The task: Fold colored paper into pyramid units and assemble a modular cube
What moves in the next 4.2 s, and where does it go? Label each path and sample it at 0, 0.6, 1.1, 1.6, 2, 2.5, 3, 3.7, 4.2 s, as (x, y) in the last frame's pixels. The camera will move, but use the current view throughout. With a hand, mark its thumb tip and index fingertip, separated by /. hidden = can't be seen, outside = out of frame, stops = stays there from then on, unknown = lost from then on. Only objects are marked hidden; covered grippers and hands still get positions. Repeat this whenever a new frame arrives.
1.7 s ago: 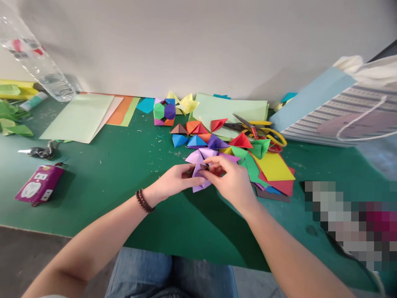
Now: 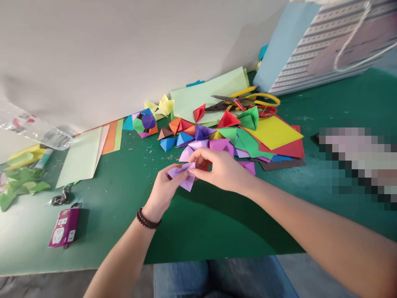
light purple folded paper unit: (184, 175) (186, 166) (187, 180) (185, 177) (185, 173) (183, 169) (188, 177) (193, 178) (191, 180)
brown folded paper unit: (182, 167) (182, 168) (183, 169) (183, 187) (187, 186) (191, 185) (195, 184) (201, 177) (202, 179)
left hand: (191, 172)/(189, 169) (179, 164)/(189, 161) (174, 159)/(193, 167) (192, 181)/(193, 171) (190, 171)/(188, 167) (189, 170)/(183, 162) (187, 173)/(189, 168) (186, 171)/(189, 173) (186, 175)/(188, 175)
right hand: (192, 170)/(191, 166) (195, 162)/(201, 162) (195, 170)/(196, 170) (191, 167)/(186, 167) (193, 169)/(183, 159) (193, 167)/(187, 159) (194, 168)/(186, 159) (196, 169)/(193, 170) (193, 168)/(190, 170)

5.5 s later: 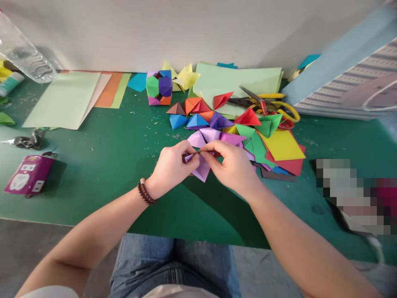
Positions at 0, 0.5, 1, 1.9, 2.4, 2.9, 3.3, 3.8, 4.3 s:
light purple folded paper unit: (200, 166) (199, 154) (198, 165) (199, 165) stops
left hand: (194, 157)/(194, 161) (190, 150)/(188, 153) (193, 157)/(193, 163) (193, 152)/(197, 154) (193, 155)/(199, 156) (196, 154)/(200, 153) (197, 154)/(200, 155) (196, 155)/(205, 155) (194, 156)/(203, 153)

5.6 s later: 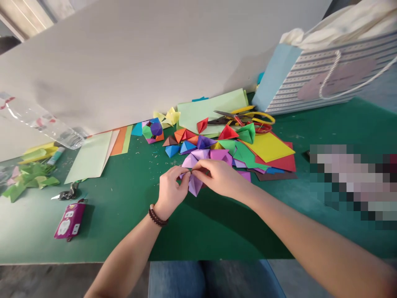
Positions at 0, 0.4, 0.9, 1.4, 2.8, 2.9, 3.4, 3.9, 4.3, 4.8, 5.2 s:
light purple folded paper unit: (194, 183) (196, 186) (196, 190) (196, 188) (195, 188) (195, 188) (200, 186) stops
left hand: (188, 173)/(191, 176) (189, 176)/(192, 178) (189, 180)/(192, 183) (188, 180)/(191, 183) (188, 179)/(191, 183) (188, 179)/(191, 183) (192, 177)/(195, 180) (193, 179)/(195, 183) (194, 180)/(197, 181) (192, 178)/(197, 183) (191, 181)/(196, 181)

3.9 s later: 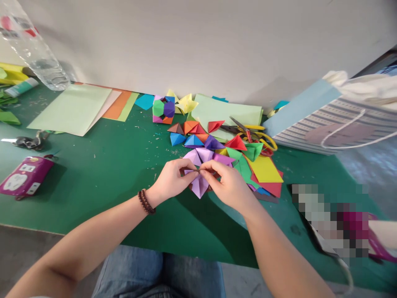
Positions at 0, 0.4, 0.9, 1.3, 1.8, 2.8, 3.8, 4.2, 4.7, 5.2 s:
light purple folded paper unit: (199, 184) (201, 186) (200, 185) (199, 185) (199, 170) (204, 183) (204, 171) (197, 179) (197, 186) (198, 190)
left hand: (196, 174)/(197, 179) (196, 175)/(199, 177) (194, 172)/(197, 178) (192, 175)/(198, 176) (191, 166)/(191, 170) (194, 172)/(193, 180) (196, 173)/(194, 173) (193, 168)/(196, 172) (193, 171)/(197, 176) (194, 172)/(197, 179)

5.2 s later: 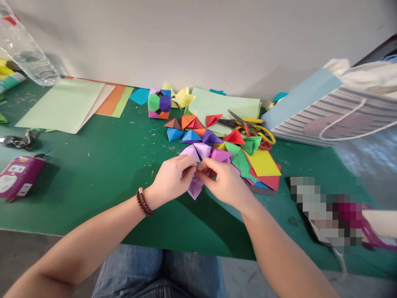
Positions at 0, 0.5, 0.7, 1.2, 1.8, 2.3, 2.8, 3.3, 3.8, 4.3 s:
light purple folded paper unit: (195, 186) (196, 178) (196, 178) (197, 179) (196, 185) (196, 184) (194, 180) stops
left hand: (191, 168)/(194, 175) (193, 166)/(195, 168) (193, 166)/(194, 169) (191, 167)/(198, 166) (197, 172)/(196, 171) (194, 172)/(197, 173) (190, 169)/(198, 169) (191, 168)/(194, 171) (188, 167)/(195, 166) (190, 168)/(195, 170)
right hand: (197, 173)/(198, 176) (200, 167)/(198, 166) (201, 168)/(198, 167) (202, 170)/(201, 172) (201, 173)/(206, 171) (200, 173)/(202, 169) (201, 169)/(199, 165) (199, 167)/(197, 168) (197, 168)/(196, 168) (198, 169)/(196, 172)

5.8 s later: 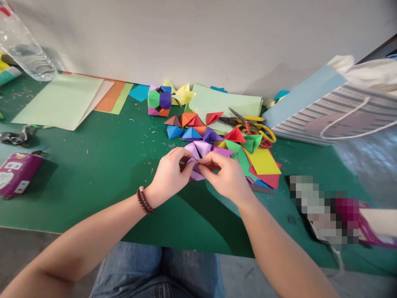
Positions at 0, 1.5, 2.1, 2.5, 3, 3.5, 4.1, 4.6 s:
left hand: (189, 163)/(194, 162) (197, 162)/(204, 162) (192, 166)/(189, 176) (189, 167)/(182, 177) (190, 168)/(182, 177) (188, 167)/(182, 177) (191, 170)/(183, 178) (196, 171)/(185, 174)
right hand: (199, 167)/(198, 168) (204, 159)/(201, 158) (206, 158)/(208, 158) (204, 159)/(202, 157) (203, 161)/(203, 165) (202, 160)/(202, 166) (209, 166)/(202, 171) (206, 167)/(200, 173)

